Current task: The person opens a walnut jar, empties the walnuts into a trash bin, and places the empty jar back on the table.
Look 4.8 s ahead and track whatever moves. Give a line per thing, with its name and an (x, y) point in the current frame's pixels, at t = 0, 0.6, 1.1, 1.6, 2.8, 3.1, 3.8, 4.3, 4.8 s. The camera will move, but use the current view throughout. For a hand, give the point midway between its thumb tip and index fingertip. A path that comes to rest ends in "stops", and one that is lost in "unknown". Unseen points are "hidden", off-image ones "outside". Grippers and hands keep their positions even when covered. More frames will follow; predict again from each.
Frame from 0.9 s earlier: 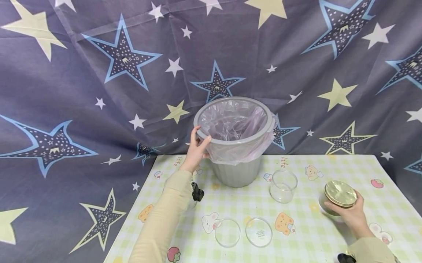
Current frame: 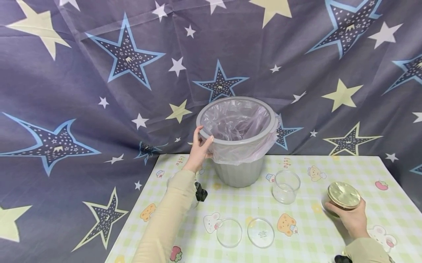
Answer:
clear plastic jar: (338, 203) (338, 203) (338, 201) (338, 198) (324, 192) (316, 192) (308, 195) (301, 195) (287, 200)
gold metal jar lid: (344, 194) (344, 195) (342, 192) (340, 189) (318, 186) (310, 188) (302, 190) (295, 192) (280, 195)
left hand: (203, 131) (203, 131) (203, 131) (203, 130) (203, 130) (202, 130) (195, 130) (215, 153) (257, 195)
right hand: (335, 198) (335, 197) (335, 195) (331, 192) (311, 187) (303, 189) (298, 192) (292, 193) (279, 198)

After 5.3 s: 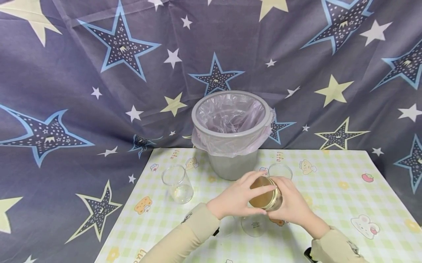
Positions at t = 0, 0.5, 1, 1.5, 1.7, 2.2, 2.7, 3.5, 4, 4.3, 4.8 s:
clear plastic jar: (271, 196) (268, 197) (264, 196) (263, 196) (263, 195) (263, 196) (263, 200) stops
gold metal jar lid: (263, 192) (260, 192) (256, 191) (256, 191) (256, 191) (255, 192) (254, 198) stops
left hand: (264, 200) (262, 199) (258, 195) (259, 189) (259, 188) (257, 184) (252, 204) (256, 194) (253, 186) (255, 194) (253, 201)
right hand: (260, 194) (255, 195) (253, 195) (252, 194) (252, 194) (253, 194) (254, 199) (254, 196) (253, 197) stops

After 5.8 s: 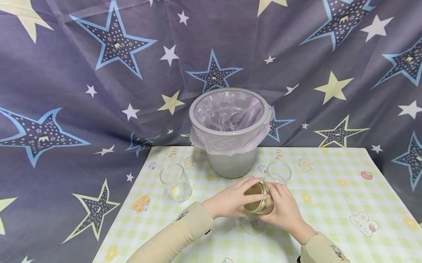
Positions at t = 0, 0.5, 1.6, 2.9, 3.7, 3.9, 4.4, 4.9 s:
clear plastic jar: (265, 199) (263, 200) (262, 200) (264, 206) (260, 201) (263, 199) (274, 193) (283, 190)
gold metal jar lid: (255, 197) (253, 199) (251, 198) (252, 204) (246, 198) (244, 196) (226, 197) (206, 209)
bunch of walnuts: hidden hidden hidden hidden (258, 200) (260, 198) (272, 193) (281, 189)
left hand: (252, 206) (249, 205) (252, 194) (253, 204) (245, 187) (244, 185) (224, 187) (205, 202)
right hand: (255, 199) (252, 199) (251, 200) (252, 205) (253, 200) (255, 198) (266, 193) (276, 190)

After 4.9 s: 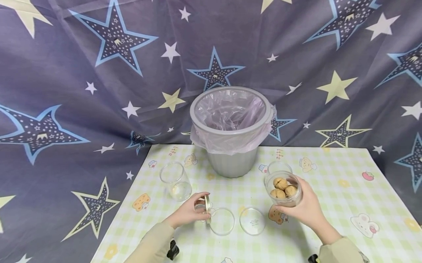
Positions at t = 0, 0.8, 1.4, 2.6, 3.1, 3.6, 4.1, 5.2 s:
gold metal jar lid: (206, 209) (199, 212) (195, 216) (194, 223) stops
left hand: (205, 202) (198, 207) (194, 211) (192, 220) (191, 220) (197, 195) (187, 147) (196, 120)

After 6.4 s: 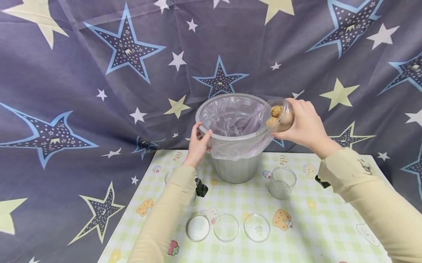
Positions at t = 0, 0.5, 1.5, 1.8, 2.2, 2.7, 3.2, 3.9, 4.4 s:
clear plastic jar: (279, 116) (269, 113) (264, 113) (265, 113) (264, 114) (264, 113) (265, 113) (264, 112) (267, 108)
bunch of walnuts: (277, 116) (271, 114) (258, 114) (255, 117) (252, 122) (248, 128) hidden hidden hidden
right hand: (272, 120) (265, 114) (261, 113) (261, 113) (258, 111) (260, 112) (261, 111) (258, 105) (265, 109)

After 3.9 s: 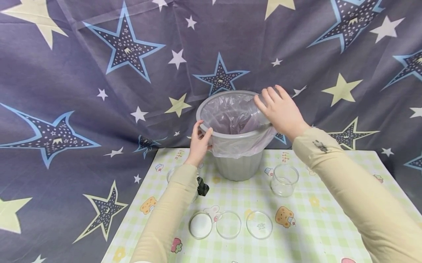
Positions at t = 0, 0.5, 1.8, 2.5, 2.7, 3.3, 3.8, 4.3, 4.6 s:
clear plastic jar: (265, 110) (268, 105) (299, 160) (323, 185) (327, 188) (326, 193) (321, 190) (321, 192) (323, 192)
right hand: (259, 103) (266, 107) (292, 161) (315, 184) (320, 186) stops

